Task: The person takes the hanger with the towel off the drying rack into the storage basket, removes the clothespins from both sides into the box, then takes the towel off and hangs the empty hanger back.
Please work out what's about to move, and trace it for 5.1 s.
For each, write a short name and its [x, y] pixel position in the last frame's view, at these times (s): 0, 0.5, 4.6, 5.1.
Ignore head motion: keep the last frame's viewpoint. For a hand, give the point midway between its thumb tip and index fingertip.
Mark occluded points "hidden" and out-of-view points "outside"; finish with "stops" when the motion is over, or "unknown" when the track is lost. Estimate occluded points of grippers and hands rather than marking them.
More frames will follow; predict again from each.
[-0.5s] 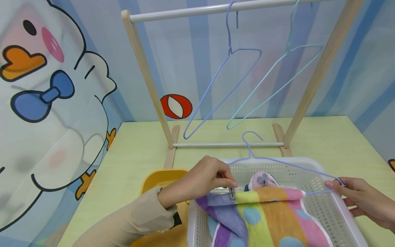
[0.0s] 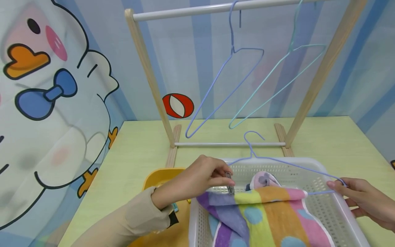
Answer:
gray clothespin: [230, 184] [228, 183] [173, 213] [173, 216]
left hand: [231, 176] [229, 174] [176, 194] [175, 191]

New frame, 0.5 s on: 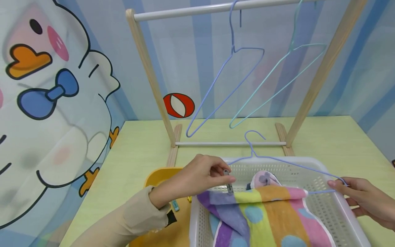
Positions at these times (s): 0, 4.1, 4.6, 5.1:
gray clothespin: [228, 183] [173, 212] [174, 215] [174, 215]
left hand: [230, 173] [177, 193] [175, 190] [181, 180]

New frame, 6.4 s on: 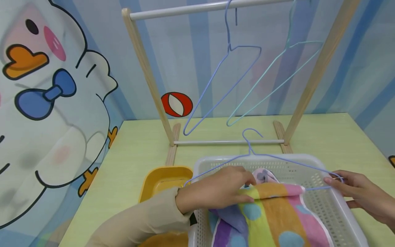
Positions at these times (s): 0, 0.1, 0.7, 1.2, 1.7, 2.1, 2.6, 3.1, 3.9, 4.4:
left hand: [250, 188] [250, 189] [246, 190] [243, 187] [245, 186] [245, 186] [240, 177] [230, 162] [221, 159] [214, 161]
right hand: [315, 173] [314, 174] [315, 172] [315, 171] [313, 171] [314, 169] [313, 168] [303, 170] [279, 187] [289, 183]

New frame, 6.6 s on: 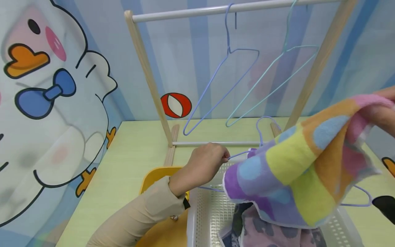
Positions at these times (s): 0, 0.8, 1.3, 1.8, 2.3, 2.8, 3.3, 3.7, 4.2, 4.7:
blue wire hanger: [267, 170] [266, 172] [271, 168] [276, 167] [277, 157] [277, 148] [278, 147] [276, 144] [259, 143] [214, 145]
rainbow striped polka-dot towel: hidden hidden [252, 207] [247, 203] [241, 206] [235, 205] stops
left hand: [224, 159] [226, 159] [230, 159] [233, 156] [233, 153] [231, 149] [230, 149] [225, 147] [207, 144] [165, 149]

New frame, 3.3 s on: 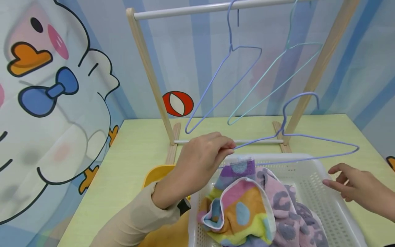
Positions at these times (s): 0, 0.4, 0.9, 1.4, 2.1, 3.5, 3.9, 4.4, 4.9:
blue wire hanger: [280, 146] [278, 143] [261, 142] [216, 143] [145, 151] [151, 74] [159, 65] [164, 78] [166, 79]
left hand: [231, 148] [227, 146] [209, 143] [167, 147] [93, 158] [118, 85] [131, 74] [138, 85] [141, 91]

